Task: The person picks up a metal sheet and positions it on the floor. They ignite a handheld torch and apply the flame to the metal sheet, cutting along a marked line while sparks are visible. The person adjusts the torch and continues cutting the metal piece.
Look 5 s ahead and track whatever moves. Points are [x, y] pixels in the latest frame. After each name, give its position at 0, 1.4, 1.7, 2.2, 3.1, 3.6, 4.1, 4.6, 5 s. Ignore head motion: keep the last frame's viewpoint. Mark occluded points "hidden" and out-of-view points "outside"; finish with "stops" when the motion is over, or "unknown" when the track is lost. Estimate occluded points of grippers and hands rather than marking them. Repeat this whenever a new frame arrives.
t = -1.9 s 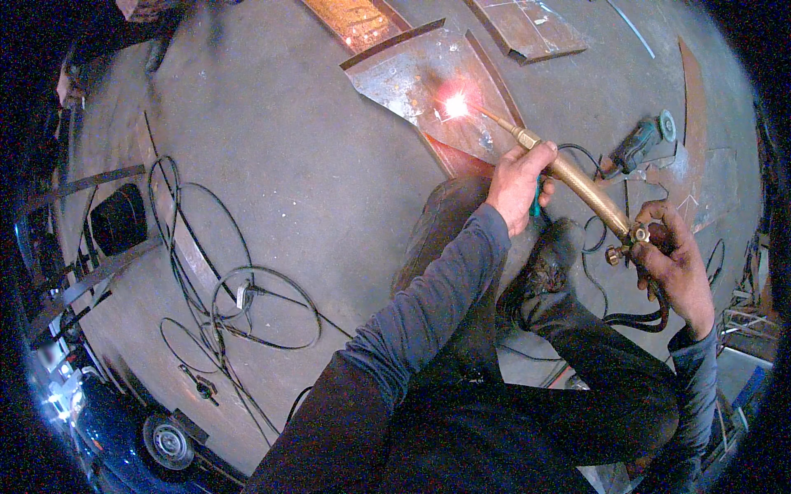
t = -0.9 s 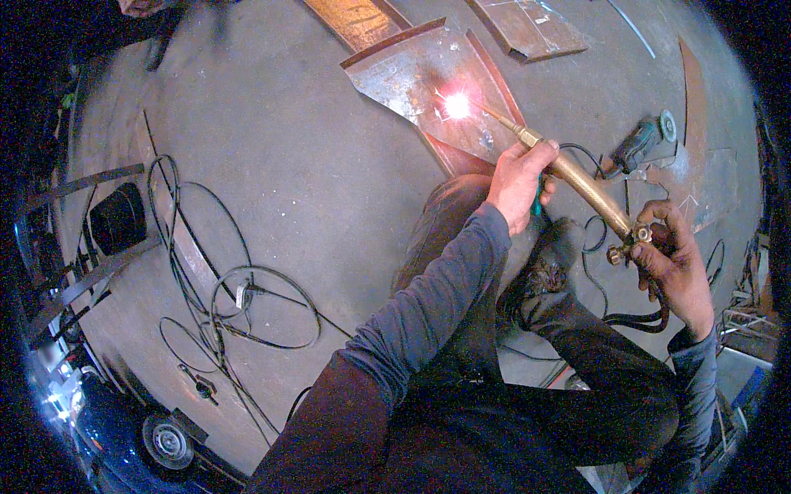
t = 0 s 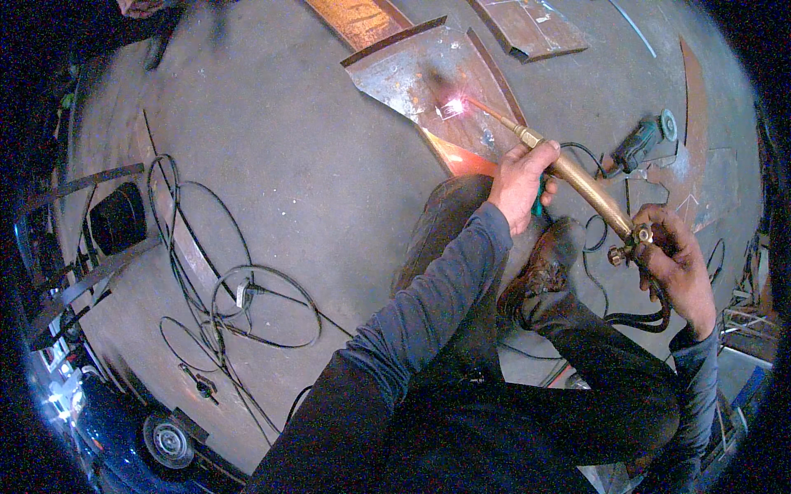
brass cutting torch: [571, 173] [574, 174] [574, 174] [573, 174] [574, 174] [572, 175] [573, 176] [581, 160] [562, 174]

